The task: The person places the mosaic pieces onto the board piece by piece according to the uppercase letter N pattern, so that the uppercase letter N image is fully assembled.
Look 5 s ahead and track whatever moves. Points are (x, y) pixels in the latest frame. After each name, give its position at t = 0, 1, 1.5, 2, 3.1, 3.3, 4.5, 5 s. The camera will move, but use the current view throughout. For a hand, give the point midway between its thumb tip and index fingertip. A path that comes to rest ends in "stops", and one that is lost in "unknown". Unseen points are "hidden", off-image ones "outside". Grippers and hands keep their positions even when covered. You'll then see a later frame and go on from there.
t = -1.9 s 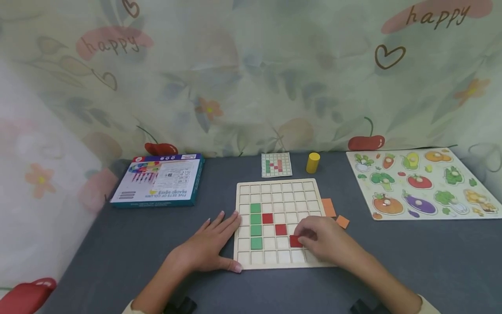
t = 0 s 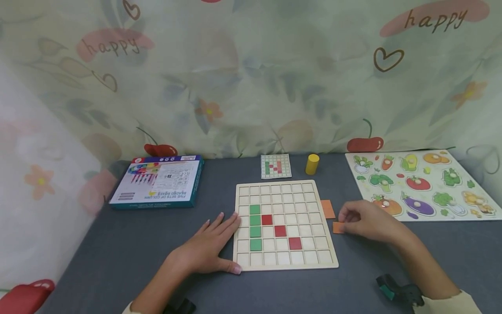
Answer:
orange square tile: (338, 228) (312, 226) (294, 231) stops
orange square tile: (329, 214) (329, 214) (329, 214) (329, 214) (331, 217) (331, 218) (318, 216) (296, 217)
right hand: (335, 224) (312, 220) (296, 225) (293, 232) (328, 216) (329, 217) (315, 211) (294, 213)

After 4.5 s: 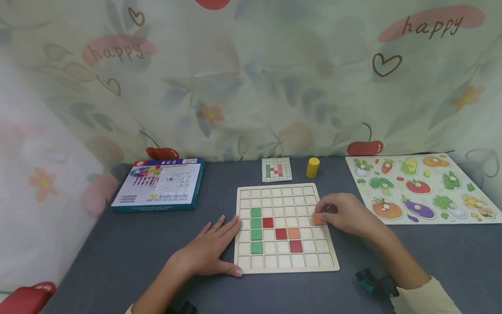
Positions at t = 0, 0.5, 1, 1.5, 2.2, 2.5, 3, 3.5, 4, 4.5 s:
orange square tile: (318, 219) (297, 219) (291, 222) stops
orange square tile: (327, 205) (327, 205) (327, 205) (327, 205) (326, 206) (326, 206) (329, 209) (330, 207) (312, 208) hidden
right hand: (315, 213) (295, 216) (291, 217) (291, 218) (316, 201) (324, 205) (327, 207) (328, 203) (311, 203) unknown

